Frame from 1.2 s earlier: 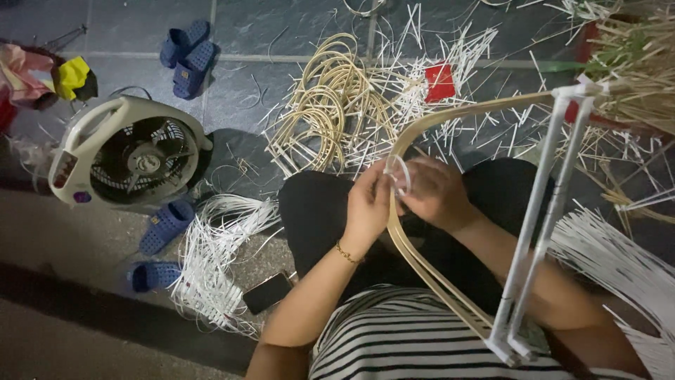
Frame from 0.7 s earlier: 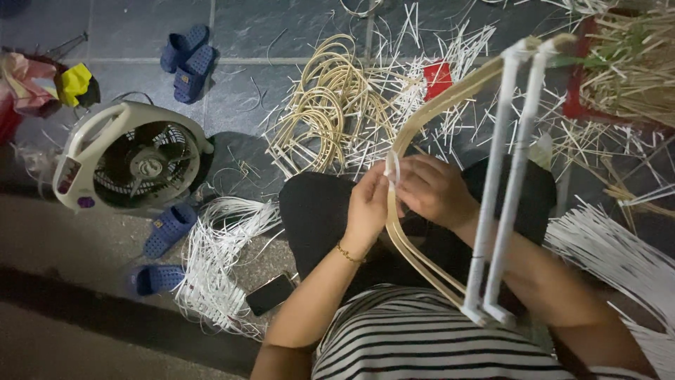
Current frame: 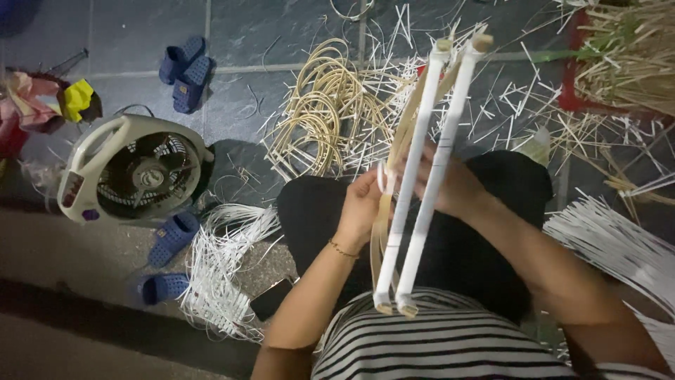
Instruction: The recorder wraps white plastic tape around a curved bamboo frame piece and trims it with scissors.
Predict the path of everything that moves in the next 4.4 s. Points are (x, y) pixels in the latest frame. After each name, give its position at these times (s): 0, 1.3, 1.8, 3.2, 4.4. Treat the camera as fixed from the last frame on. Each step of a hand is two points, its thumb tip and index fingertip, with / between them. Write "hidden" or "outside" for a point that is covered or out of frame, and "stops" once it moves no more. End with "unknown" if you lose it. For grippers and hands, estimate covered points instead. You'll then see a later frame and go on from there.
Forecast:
curved bamboo frame with white crossbars: (411, 177) (436, 155) (428, 152) (357, 145) (373, 206)
white plastic tape strip: (385, 179) (509, 175) (504, 179) (323, 142) hidden
left hand: (384, 177)/(396, 176) (467, 188)/(474, 191) (461, 189)/(471, 188) (334, 149)/(331, 141) (335, 201)/(336, 208)
right hand: (397, 183)/(396, 165) (548, 301)/(561, 283) (528, 309)/(543, 294) (570, 354)/(568, 360) (435, 165)/(437, 159)

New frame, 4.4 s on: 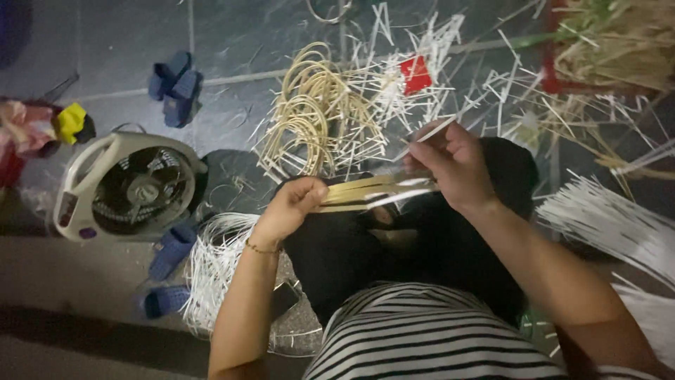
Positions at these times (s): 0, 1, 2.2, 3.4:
long white plastic tape strip: (430, 135) (380, 247) (370, 249) (359, 174)
left hand: (325, 192)/(327, 200) (349, 203)/(350, 185) (356, 205)/(358, 191) (357, 210)/(360, 189)
right hand: (416, 145)/(417, 139) (364, 208)/(356, 204) (361, 228)/(360, 224) (354, 176)/(362, 187)

